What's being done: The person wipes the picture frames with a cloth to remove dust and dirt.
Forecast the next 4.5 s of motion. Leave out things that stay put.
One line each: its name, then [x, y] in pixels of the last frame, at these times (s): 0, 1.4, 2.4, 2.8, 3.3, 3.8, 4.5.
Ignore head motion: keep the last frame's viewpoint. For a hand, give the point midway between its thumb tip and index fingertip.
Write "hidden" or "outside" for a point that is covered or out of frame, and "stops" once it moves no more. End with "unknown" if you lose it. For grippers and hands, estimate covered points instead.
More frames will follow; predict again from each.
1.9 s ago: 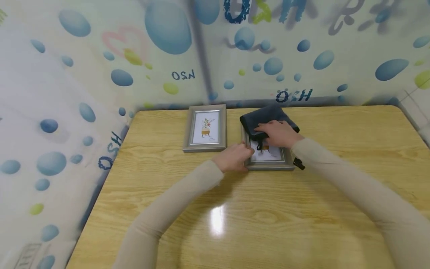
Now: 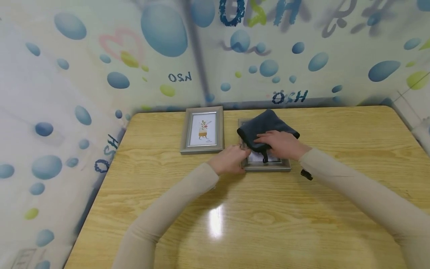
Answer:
dark gray folded cloth: [267, 130] [284, 136] [266, 139] [283, 138] [268, 143] [288, 142] [280, 148]
right hand: [259, 144] [272, 150] [256, 153] [271, 154] [258, 160] [278, 160] [270, 164]

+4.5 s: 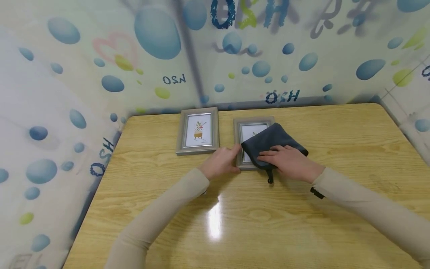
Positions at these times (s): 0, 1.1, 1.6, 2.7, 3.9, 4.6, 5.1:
dark gray folded cloth: [273, 146] [270, 147] [260, 154] [253, 159] [281, 138] [247, 134] [249, 119]
left hand: [237, 163] [234, 145] [235, 144] [234, 145] [233, 146] [237, 166] [238, 167]
right hand: [264, 162] [266, 164] [260, 168] [254, 175] [283, 150] [241, 143] [237, 126]

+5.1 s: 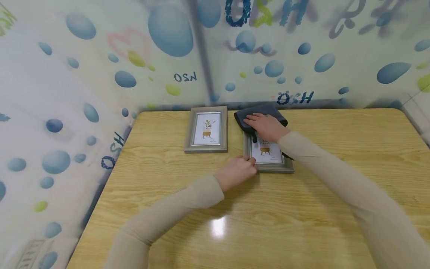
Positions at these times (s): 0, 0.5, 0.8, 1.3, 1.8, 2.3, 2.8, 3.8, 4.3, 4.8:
dark gray folded cloth: [259, 120] [261, 135] [260, 133] [259, 122] [257, 127] [252, 119] [249, 131] [250, 130] [255, 121] [256, 137]
right hand: [247, 127] [252, 147] [249, 144] [248, 133] [247, 137] [243, 131] [240, 144] [240, 142] [244, 129] [248, 148]

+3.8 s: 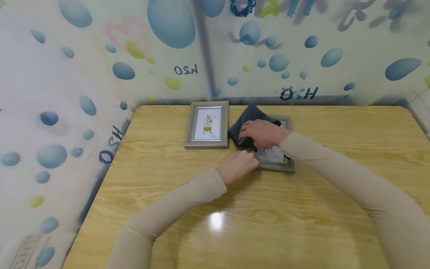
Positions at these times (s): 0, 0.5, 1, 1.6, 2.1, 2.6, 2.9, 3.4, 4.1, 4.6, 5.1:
dark gray folded cloth: [252, 126] [258, 117] [259, 134] [264, 134] [260, 139] [264, 137] [263, 144] [259, 143] [261, 150] [254, 145] [252, 140]
left hand: [247, 164] [248, 164] [247, 164] [239, 131] [252, 119] [249, 120] [249, 122] [251, 121] [251, 123] [250, 120] [251, 119]
right hand: [242, 138] [247, 125] [250, 145] [253, 146] [254, 152] [259, 152] [259, 157] [253, 157] [255, 165] [241, 163] [238, 153]

